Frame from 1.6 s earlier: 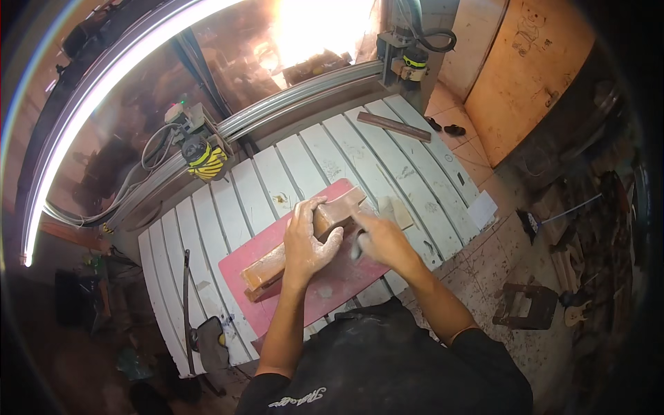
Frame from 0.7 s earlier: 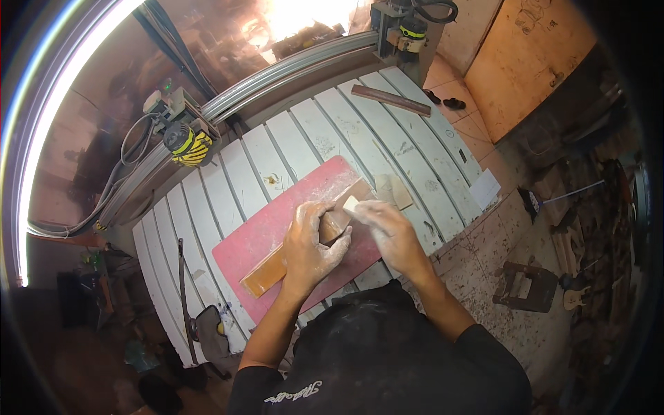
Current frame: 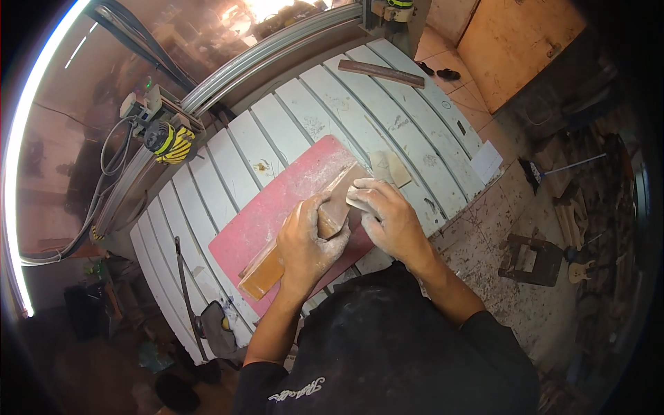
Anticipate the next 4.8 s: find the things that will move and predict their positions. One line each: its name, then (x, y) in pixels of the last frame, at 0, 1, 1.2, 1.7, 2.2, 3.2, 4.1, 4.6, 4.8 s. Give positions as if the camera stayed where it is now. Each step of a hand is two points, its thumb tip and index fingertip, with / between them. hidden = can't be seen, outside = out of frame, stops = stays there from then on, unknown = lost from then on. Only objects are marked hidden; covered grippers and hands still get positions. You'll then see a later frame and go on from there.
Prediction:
small folded piece of pale sandpaper: (355, 198) (345, 203) (344, 204) (366, 178) (336, 212) (333, 211) (327, 203) (342, 187) (355, 169)
left hand: (342, 223)/(326, 196) (341, 217)/(325, 191) (340, 217)/(324, 190) (342, 218)/(328, 193) (338, 217)/(318, 195) (339, 214)/(318, 207) (346, 221)/(321, 208) (348, 217)/(322, 201) (349, 217)/(324, 201)
right hand: (369, 209)/(354, 193) (358, 216)/(344, 205) (356, 216)/(343, 203) (377, 193)/(366, 178) (358, 234)/(333, 213) (352, 232)/(330, 219) (352, 223)/(326, 208) (366, 203)/(343, 187) (376, 187)/(352, 171)

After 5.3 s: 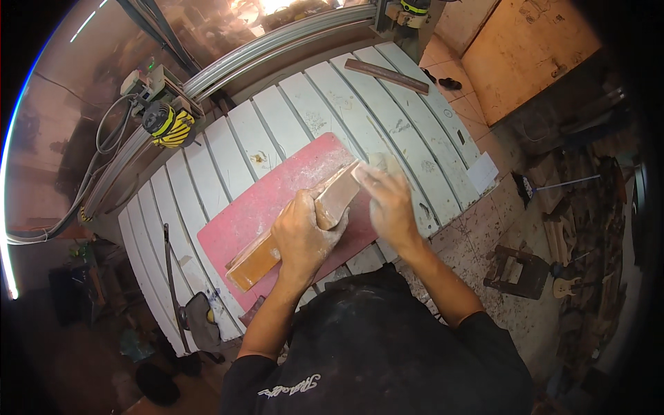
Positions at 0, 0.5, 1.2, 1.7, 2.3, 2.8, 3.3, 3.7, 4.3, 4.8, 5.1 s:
small folded piece of pale sandpaper: (357, 173) (357, 174) (342, 194) (335, 198) (353, 177) (344, 192) (333, 198) (340, 186) (330, 194) stops
right hand: (380, 196)/(356, 173) (375, 202)/(349, 183) (363, 215)/(339, 199) (358, 221)/(335, 202) (368, 200)/(349, 180) (362, 216)/(340, 198) (355, 220)/(333, 203) (368, 203)/(348, 181) (360, 213)/(336, 192) (352, 217)/(326, 194) (349, 224)/(326, 202)

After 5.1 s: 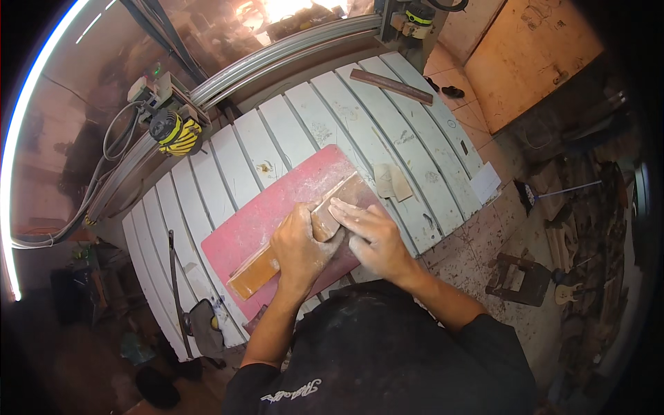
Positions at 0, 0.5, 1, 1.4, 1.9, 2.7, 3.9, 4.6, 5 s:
carved brown wooden piece: (298, 236) (297, 235) (295, 230) (290, 230) (293, 231) (293, 230) (286, 228) stops
small folded piece of pale sandpaper: (334, 205) (330, 206) (326, 206) (323, 207) (323, 208) (326, 206) (306, 178) (347, 169) (323, 186)
left hand: (342, 222)/(316, 206) (340, 224)/(317, 202) (337, 220)/(312, 196) (329, 213)/(302, 215) (328, 208)/(305, 211) (329, 204)/(306, 207) (328, 202)/(302, 202) (338, 206)/(305, 204) (333, 206)/(299, 204)
right hand: (356, 234)/(333, 213) (367, 243)/(333, 205) (384, 216)/(366, 192) (344, 234)/(321, 212) (347, 232)/(319, 211) (347, 227)/(320, 206) (336, 209)/(307, 187) (370, 196)/(346, 168) (345, 224)/(320, 192)

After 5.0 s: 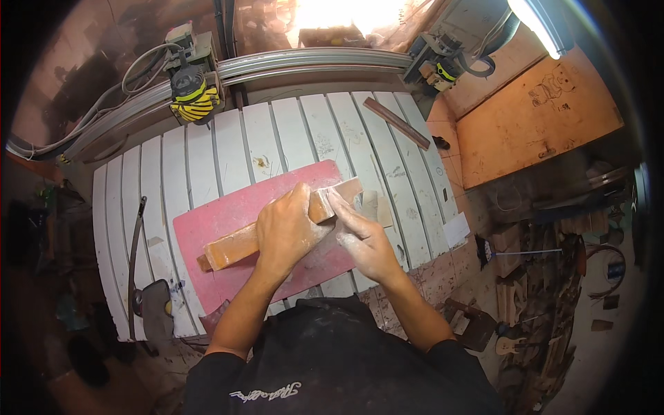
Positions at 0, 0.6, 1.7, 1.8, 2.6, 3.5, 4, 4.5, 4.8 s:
small folded piece of pale sandpaper: (332, 195) (345, 192) (326, 196) (332, 195) (364, 180) (348, 186) (340, 193) hidden hidden
left hand: (334, 216)/(304, 206) (337, 218)/(308, 207) (336, 221)/(308, 210) (337, 222)/(310, 210) (333, 222)/(308, 212) (326, 223)/(307, 216) (328, 225)/(309, 217) (335, 227)/(308, 218) (323, 234)/(307, 225)
right hand: (342, 235)/(328, 200) (354, 221)/(344, 190) (358, 223)/(339, 190) (357, 222)/(339, 191) (370, 210)/(358, 178) (358, 218)/(345, 188) (358, 219)/(344, 189) (390, 207)/(383, 177) (368, 253)/(352, 207)

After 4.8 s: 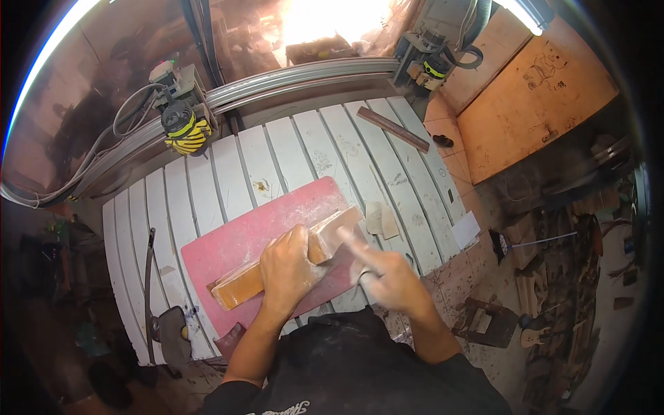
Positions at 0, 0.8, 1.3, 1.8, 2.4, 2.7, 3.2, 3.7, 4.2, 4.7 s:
carved brown wooden piece: (287, 259) (282, 242) stops
small folded piece of pale sandpaper: hidden (351, 215) (307, 217) (298, 218) (314, 219) (312, 214) (311, 218) (313, 216) (322, 208) (309, 209)
left hand: (323, 253)/(305, 246) (310, 223)/(288, 230) (318, 229)/(296, 225) (320, 227)/(305, 219) (323, 224)/(282, 174) (320, 221)/(277, 170) (323, 221)/(277, 170) (322, 226)/(278, 170) (329, 228)/(278, 169) (327, 236)/(282, 175)
right hand: (369, 268)/(347, 225) (371, 240)/(362, 212) (330, 245)/(309, 215) (334, 247)/(305, 217) (341, 242)/(312, 214) (341, 237)/(308, 210) (339, 238)/(310, 208) (338, 243)/(310, 205) (346, 234)/(324, 196) (341, 242)/(319, 207)

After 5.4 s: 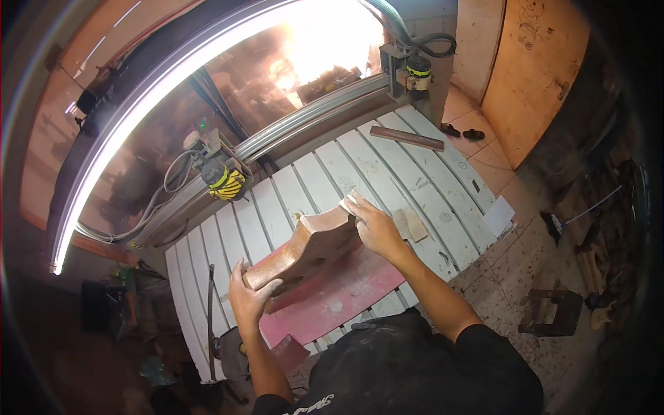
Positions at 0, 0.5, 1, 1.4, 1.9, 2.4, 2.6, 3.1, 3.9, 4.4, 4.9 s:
carved brown wooden piece: (302, 252) (298, 256) (282, 267) (288, 253) (289, 256) (307, 285) (309, 285) (310, 291) (286, 259) (282, 252) (282, 255)
small folded piece of pale sandpaper: (347, 203) (350, 216) (354, 227) hidden hidden hidden hidden hidden hidden hidden hidden
left hand: (278, 281)/(249, 258) (289, 266)/(254, 256) (329, 248)/(303, 233) (334, 231)/(321, 218) (337, 234)/(322, 221) (344, 269)/(343, 254) (351, 277)/(348, 265) (356, 286)/(353, 275) (341, 243)/(325, 227) (334, 232)/(320, 220) (340, 235)/(320, 219)
right hand: (364, 221)/(348, 199) (359, 228)/(348, 208) (366, 237)/(354, 218) (359, 238)/(349, 223) (360, 242)/(348, 223) (364, 257)/(347, 244) (366, 265)/(348, 257) (367, 268)/(352, 265) (359, 256)/(346, 243) stops

